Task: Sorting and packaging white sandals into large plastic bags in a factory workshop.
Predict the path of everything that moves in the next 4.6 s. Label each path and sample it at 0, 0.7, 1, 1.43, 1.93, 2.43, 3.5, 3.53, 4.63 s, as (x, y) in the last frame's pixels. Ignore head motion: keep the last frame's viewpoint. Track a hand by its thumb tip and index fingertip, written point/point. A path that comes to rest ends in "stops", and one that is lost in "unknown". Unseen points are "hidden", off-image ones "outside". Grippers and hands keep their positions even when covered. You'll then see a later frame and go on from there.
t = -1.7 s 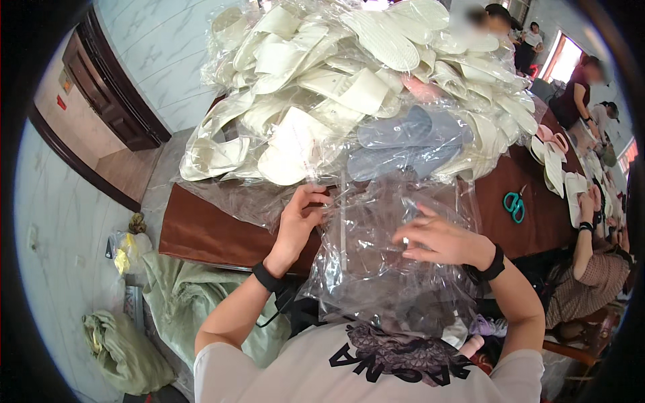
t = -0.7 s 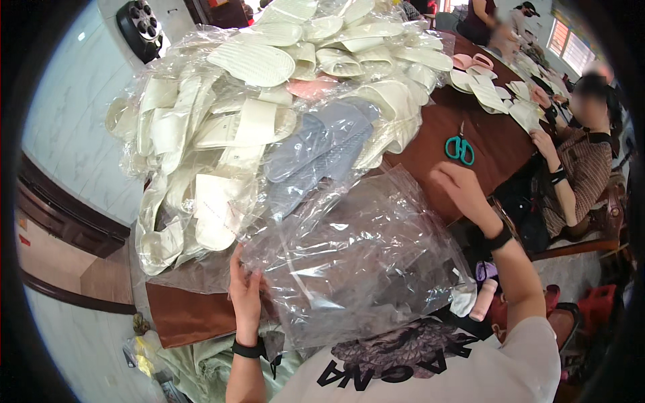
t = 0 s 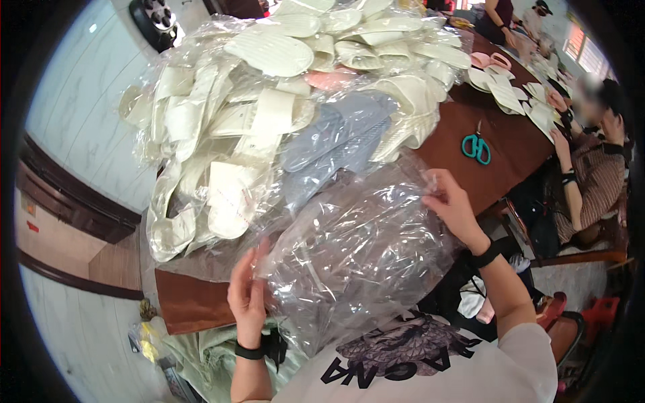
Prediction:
clear plastic bag: (351, 252) (342, 253) (347, 245) (337, 252) (353, 253) (353, 253) hidden hidden hidden
pair of blue sandals: (336, 141) (336, 141) (336, 141) (336, 141) (336, 141) (352, 82) (356, 252) stops
clear plastic bag: (331, 148) (331, 148) (331, 148) (331, 148) (331, 148) (353, 96) (365, 240) (364, 241) (356, 242)
left hand: (260, 276)/(247, 243) (320, 292)/(299, 248) (323, 287)/(301, 244) (301, 264)/(283, 221) (309, 277)/(302, 240) (325, 280)/(321, 243) (283, 248)/(285, 230) (282, 244)/(282, 232) (255, 234)/(264, 227)
right hand: (422, 206)/(423, 182) (415, 215)/(406, 178) (412, 242)/(398, 214) (396, 266)/(375, 238) (405, 182)/(398, 155) (415, 56)/(411, 42) (365, 250)/(350, 215) (365, 248)/(349, 213) (435, 194)/(433, 199)

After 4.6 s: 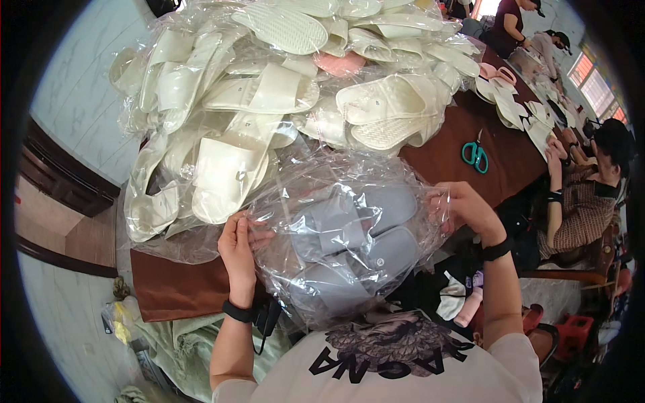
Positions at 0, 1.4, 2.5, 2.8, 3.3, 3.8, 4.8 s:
pair of blue sandals: (353, 247) (354, 249) (365, 220) (400, 202) (394, 203) (401, 201) (458, 164)
clear plastic bag: (348, 237) (340, 240) (345, 229) (353, 230) (342, 232) (360, 228) (352, 213)
left hand: (241, 219)/(250, 212) (244, 218)/(254, 211) (247, 218)/(257, 214) (244, 219)/(254, 213) (254, 262)/(236, 247) (268, 213)/(275, 207) (320, 244)/(290, 201)
right hand: (435, 197)/(431, 201) (419, 223)/(417, 212) (421, 197)/(414, 181) (452, 186)/(445, 172) (444, 200)/(440, 188) (448, 202)/(445, 192) (500, 168)/(498, 164)

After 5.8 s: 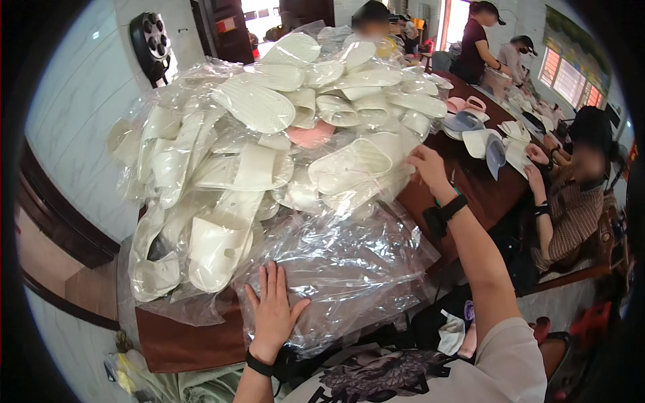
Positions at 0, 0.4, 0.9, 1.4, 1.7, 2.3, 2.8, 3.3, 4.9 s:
clear plastic bag: (338, 272) (352, 316) (352, 316) (352, 316) (352, 316) (352, 316) hidden hidden hidden
white sandal: (355, 164) (414, 154) (342, 232) (336, 256) (337, 258) (343, 260) (349, 271) (356, 293) (346, 316)
white sandal: (368, 186) (438, 163) (332, 203) (329, 211) (328, 213) (332, 213) (327, 233) (339, 243) (325, 265)
clear plastic bag: (363, 174) (425, 155) (342, 219) (325, 245) (326, 246) (338, 245) (338, 257) (344, 275) (302, 306)
left hand: (309, 302)/(278, 270) (308, 300)/(278, 269) (310, 301)/(281, 270) (308, 303)/(287, 273) (307, 302)/(288, 274) (308, 303)/(284, 272) (305, 303)/(287, 276) (303, 303)/(288, 275) (248, 307)/(245, 290)
right hand: (409, 156)/(411, 153) (467, 100)/(466, 99) (375, 168)/(363, 152) (415, 218)/(412, 212) (401, 227)/(400, 218) (401, 234)/(405, 218) (412, 243)/(413, 232) (407, 247)/(406, 244) (394, 256)/(395, 259)

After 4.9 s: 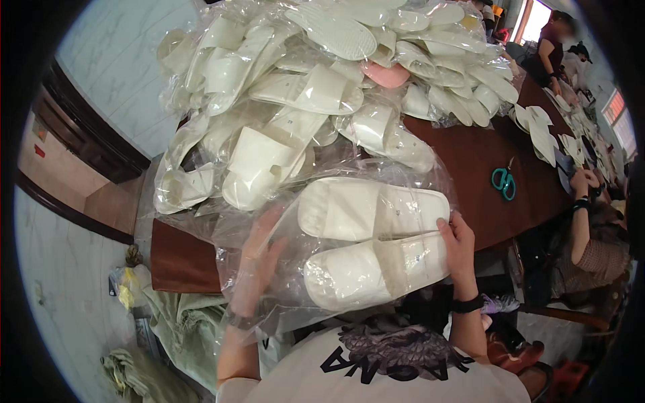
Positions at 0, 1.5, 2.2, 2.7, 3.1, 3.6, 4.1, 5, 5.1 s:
white sandal: (376, 270) (517, 208) (392, 242) (393, 243) (412, 242) (408, 248) stops
white sandal: (373, 210) (544, 160) (401, 182) (404, 183) (404, 185) (410, 181) (406, 181) stops
clear plastic bag: (338, 247) (371, 225) (357, 231) stops
teal scissors: (503, 181) (503, 181) (503, 181) (503, 181) (503, 181) (498, 186) (497, 198) (453, 237) (452, 236)
left hand: (281, 234)/(281, 216) (329, 274)/(327, 226) (315, 225)/(315, 203) (354, 208)/(352, 183) (401, 244)/(396, 224) (385, 208)/(405, 203) (388, 215)/(388, 215) (414, 193)/(415, 187) (415, 194)/(416, 187)
right hand: (442, 221)/(441, 226) (578, 236)/(577, 229) (463, 201)/(462, 204) (460, 202)/(461, 205) (473, 196)/(478, 191) (496, 192)/(501, 187) (496, 207)/(501, 190) (448, 253)/(448, 225) (446, 252)/(445, 225)

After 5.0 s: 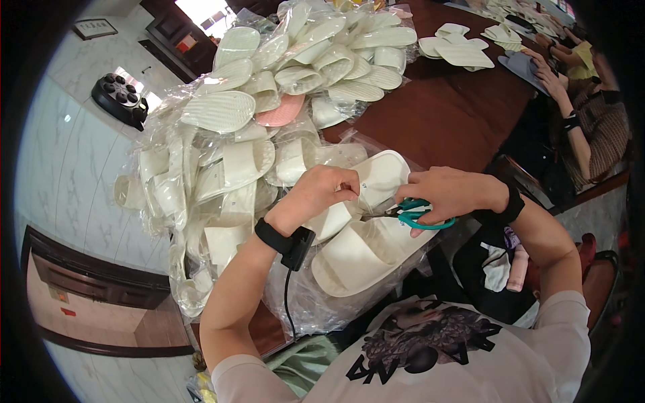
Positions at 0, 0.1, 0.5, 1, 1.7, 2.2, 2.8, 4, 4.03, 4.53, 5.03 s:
white sandal: (371, 252) (371, 252) (371, 252) (371, 252) (365, 253) (382, 242) (353, 255) (372, 220) (369, 213) (421, 193) (374, 179)
white sandal: (358, 191) (358, 191) (358, 191) (358, 191) (358, 191) (358, 191) (358, 191) (358, 191) (358, 191) (358, 191) (342, 193)
teal scissors: (413, 213) (411, 213) (408, 212) (421, 163) (408, 130) stops
thin plastic tie: (361, 205) (360, 205) (359, 203) (219, 142) (157, 369) hidden hidden hidden hidden hidden hidden
left hand: (354, 198)/(353, 192) (355, 198)/(353, 192) (355, 197)/(354, 192) (217, 143)/(219, 141) (156, 373)/(156, 371) (179, 325)/(180, 324) (151, 325)/(150, 314) (294, 258)/(292, 244) (292, 258)/(290, 244) (300, 250)/(290, 233) (305, 249)/(292, 233)
right hand: (418, 230)/(405, 204) (415, 231)/(402, 206) (411, 227)/(399, 206) (428, 170)/(421, 151) (374, 225)/(354, 200) (389, 218)/(379, 192) (364, 226)/(348, 217) (368, 244)/(382, 236) (377, 235)/(390, 230) (463, 194)/(459, 183) (393, 179)/(386, 177)

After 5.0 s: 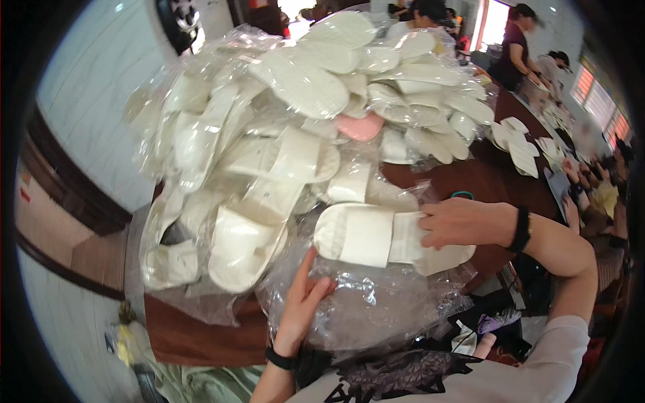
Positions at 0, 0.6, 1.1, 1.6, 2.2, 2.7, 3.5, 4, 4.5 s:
white sandal: (423, 242) (472, 191) (502, 177) stops
white sandal: (375, 236) (459, 157) (496, 143) stops
pair of white sandals: (423, 76) (423, 76) (423, 76) (455, 63) (390, 281) (385, 272) (372, 269) (375, 264) (436, 256)
clear plastic bag: (423, 76) (423, 76) (423, 76) (449, 64) (390, 281) (383, 271) (367, 276) (372, 282) (370, 282)
left hand: (324, 281)/(309, 255) (316, 283)/(312, 261) (320, 282)/(318, 262) (322, 282)/(322, 262) (295, 266)/(305, 249) (311, 274)/(302, 252) (314, 277)/(305, 250) (314, 277)/(314, 259) (283, 271)/(286, 267)
right hand: (438, 248)/(434, 244) (489, 198)/(489, 187) (452, 100)/(454, 81) (490, 60)/(485, 48) (361, 335)/(344, 323) (434, 249)/(432, 243) (386, 276)/(383, 237) (391, 269)/(389, 245) (452, 250)/(448, 231)

